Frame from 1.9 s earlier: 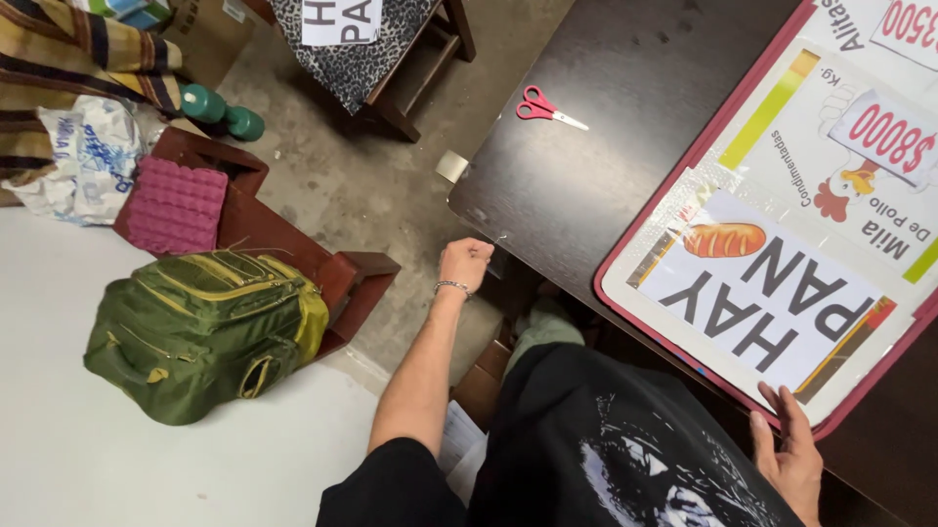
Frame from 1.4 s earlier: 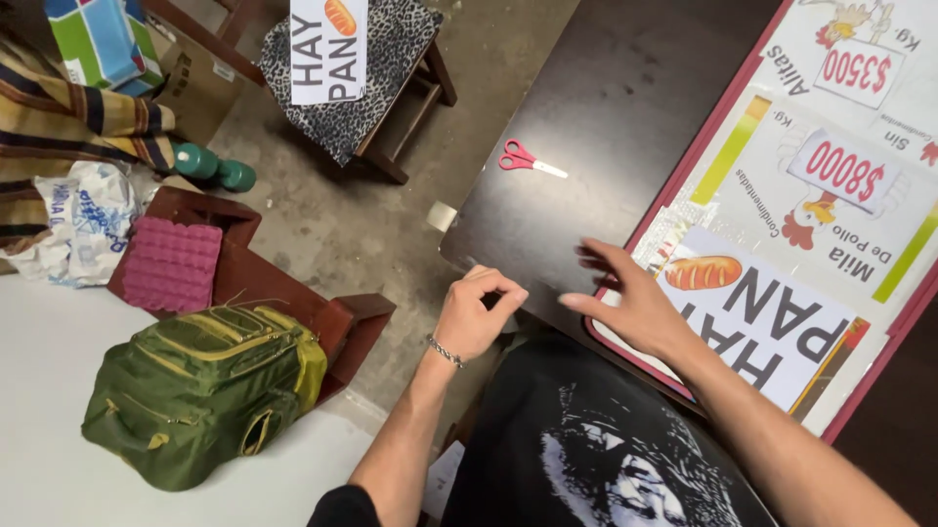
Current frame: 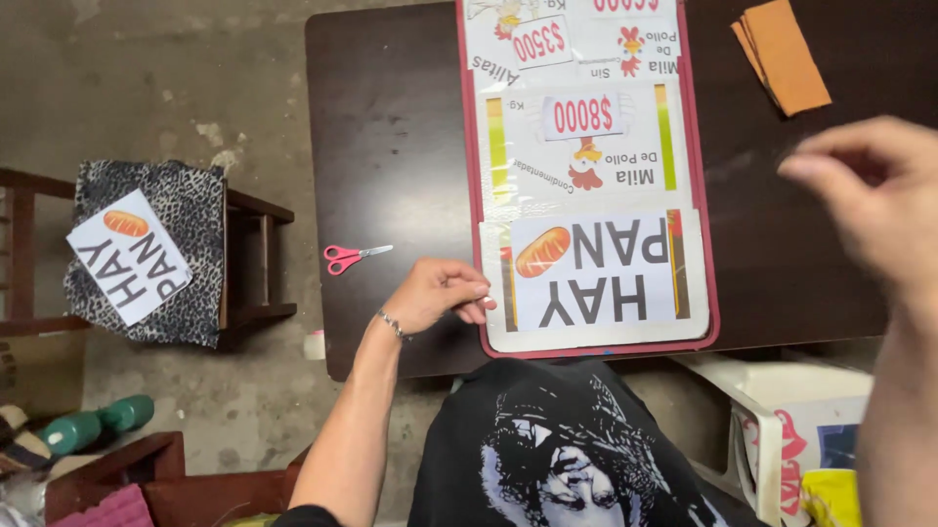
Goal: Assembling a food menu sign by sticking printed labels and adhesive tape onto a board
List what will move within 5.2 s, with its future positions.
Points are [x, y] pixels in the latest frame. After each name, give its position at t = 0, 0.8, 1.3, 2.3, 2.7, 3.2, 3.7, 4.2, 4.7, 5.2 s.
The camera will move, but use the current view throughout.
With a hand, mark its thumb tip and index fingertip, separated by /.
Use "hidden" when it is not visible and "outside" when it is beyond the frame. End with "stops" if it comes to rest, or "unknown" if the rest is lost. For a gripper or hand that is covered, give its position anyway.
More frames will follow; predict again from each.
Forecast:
clear adhesive tape strip: [633, 234] [601, 224] [592, 228] stops
left hand: [485, 289]/[487, 293] [499, 248]/[483, 232] [492, 249]/[486, 244] [495, 248]/[479, 232] [493, 246]/[477, 233] [494, 246]/[477, 231] [496, 245]/[478, 233] [498, 244]/[469, 226] [493, 247]/[457, 231] [485, 258]/[468, 258]
right hand: [784, 158]/[799, 152] [718, 217]/[724, 209] [694, 231]/[699, 225] [681, 229]/[697, 216] stops

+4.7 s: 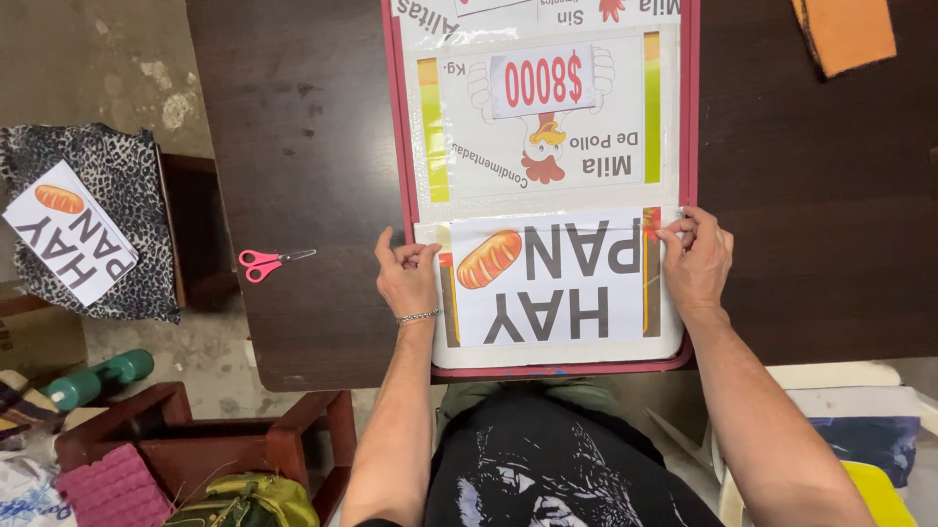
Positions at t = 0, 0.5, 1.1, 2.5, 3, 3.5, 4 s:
left hand: [438, 245]/[392, 228] [426, 260]/[408, 259] [583, 313]/[546, 245] [547, 296]/[500, 228] [533, 290]/[486, 227] [518, 284]/[479, 226] [502, 269]/[449, 219]

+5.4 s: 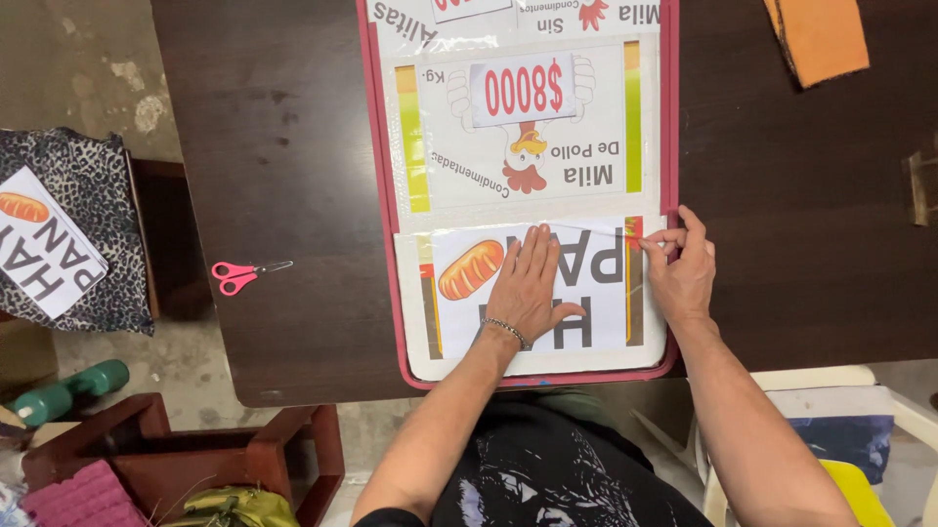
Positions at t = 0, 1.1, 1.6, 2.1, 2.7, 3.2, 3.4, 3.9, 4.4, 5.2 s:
left hand: [588, 313]/[555, 241] [645, 286]/[588, 219] [673, 280]/[613, 210] [726, 277]/[662, 201] [517, 288]/[451, 240] [525, 295]/[478, 238] [487, 289]/[427, 241] [478, 304]/[448, 262] [469, 271]/[431, 233] [463, 282]/[421, 250]
right hand: [639, 241]/[678, 208] [672, 240]/[689, 204] [684, 243]/[692, 199] [762, 282]/[785, 238] [619, 300]/[621, 262] [553, 304]/[550, 274] [530, 312]/[525, 282] [492, 296]/[484, 262] [490, 305]/[486, 268] [492, 307]/[487, 270]

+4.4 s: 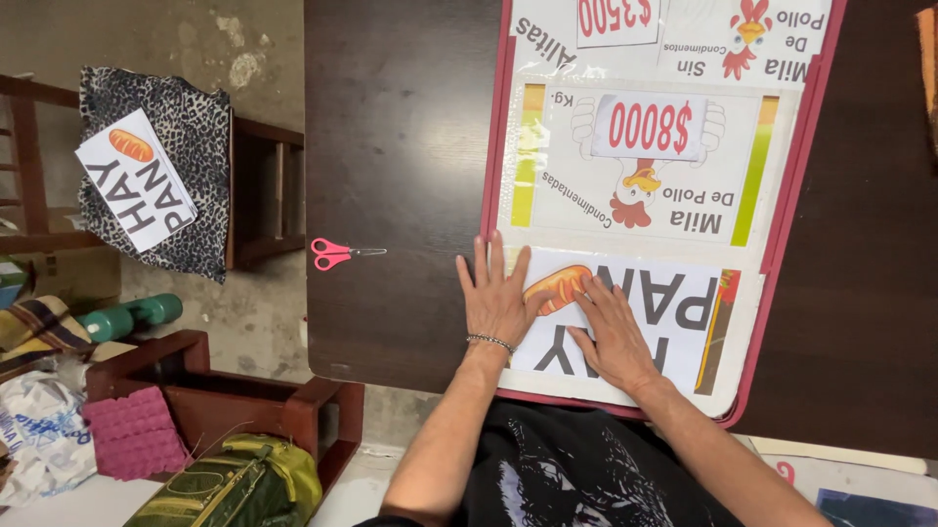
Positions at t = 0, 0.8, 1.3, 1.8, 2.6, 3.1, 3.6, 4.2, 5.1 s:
left hand: [558, 293]/[526, 248] [549, 302]/[512, 263] [546, 304]/[505, 262] [547, 310]/[517, 273] [571, 311]/[545, 257] [579, 319]/[528, 273] [559, 314]/[512, 261] [567, 314]/[540, 269] [688, 346]/[635, 277]
right hand: [568, 328]/[572, 292] [570, 330]/[572, 294] [572, 330]/[574, 294] [571, 332]/[572, 295] [596, 311]/[603, 270] [704, 329]/[779, 293] [709, 324]/[777, 292] [710, 324]/[777, 291] [714, 332]/[767, 285]

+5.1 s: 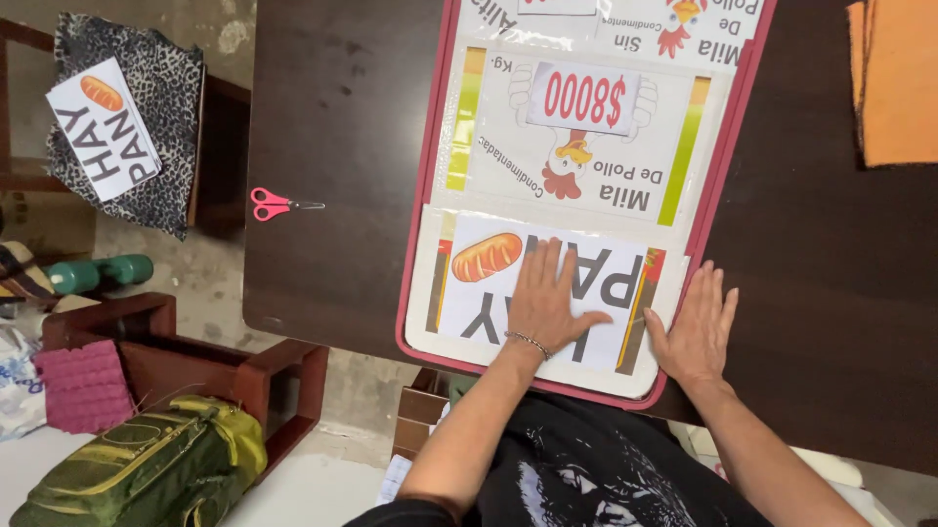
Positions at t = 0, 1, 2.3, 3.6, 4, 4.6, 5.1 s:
folded orange cloth: [897, 82] [897, 82] [897, 82] [897, 82] [897, 82] [897, 82] [897, 48]
left hand: [615, 322]/[572, 251] [634, 335]/[589, 271] [626, 278]/[572, 244] [736, 325]/[687, 264] [727, 328]/[667, 264] [682, 325]/[627, 259] [698, 329]/[663, 289]
right hand: [644, 311]/[698, 269] [645, 314]/[698, 270] [678, 329]/[700, 238] [685, 326]/[699, 238] [679, 328]/[699, 237] [679, 328]/[702, 240] [895, 117]/[894, 108]

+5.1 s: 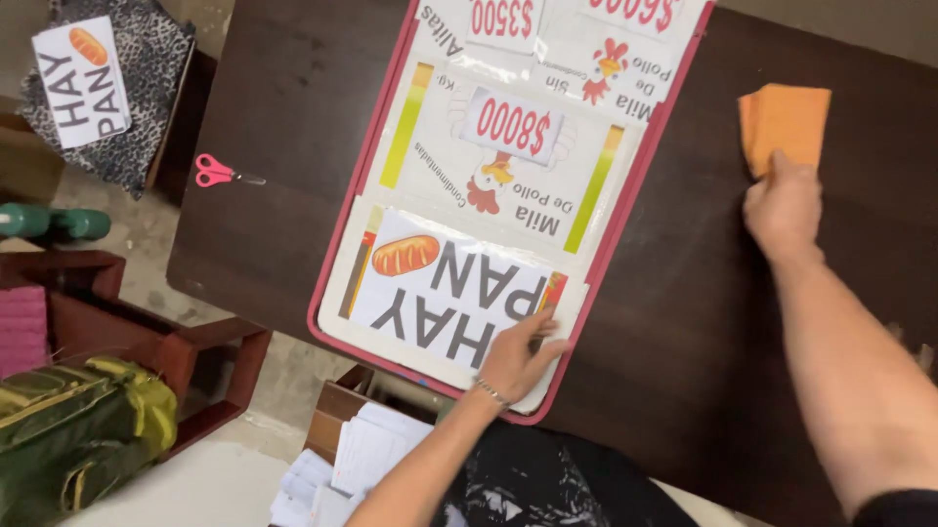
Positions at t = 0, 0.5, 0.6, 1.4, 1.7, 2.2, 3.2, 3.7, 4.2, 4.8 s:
folded orange cloth: [784, 130] [452, 283] [487, 291] [416, 237] [469, 256] [422, 245] [546, 320] [482, 324] [479, 312] [393, 206]
left hand: [569, 344]/[553, 307] [486, 288]/[476, 258] [503, 290]/[500, 250] [465, 254]/[463, 226] [470, 267]/[483, 242] [443, 256]/[432, 229] [566, 336]/[569, 308] [495, 329]/[502, 309] [505, 332]/[500, 334] [414, 223]/[418, 220]
right hand: [772, 188]/[772, 180] [551, 336]/[545, 313] [570, 306]/[579, 271] [552, 323]/[567, 273] [555, 322]/[572, 273] [552, 319]/[567, 268] [556, 332]/[593, 260] [562, 365]/[585, 266] [557, 349]/[575, 270] [556, 342]/[572, 269]

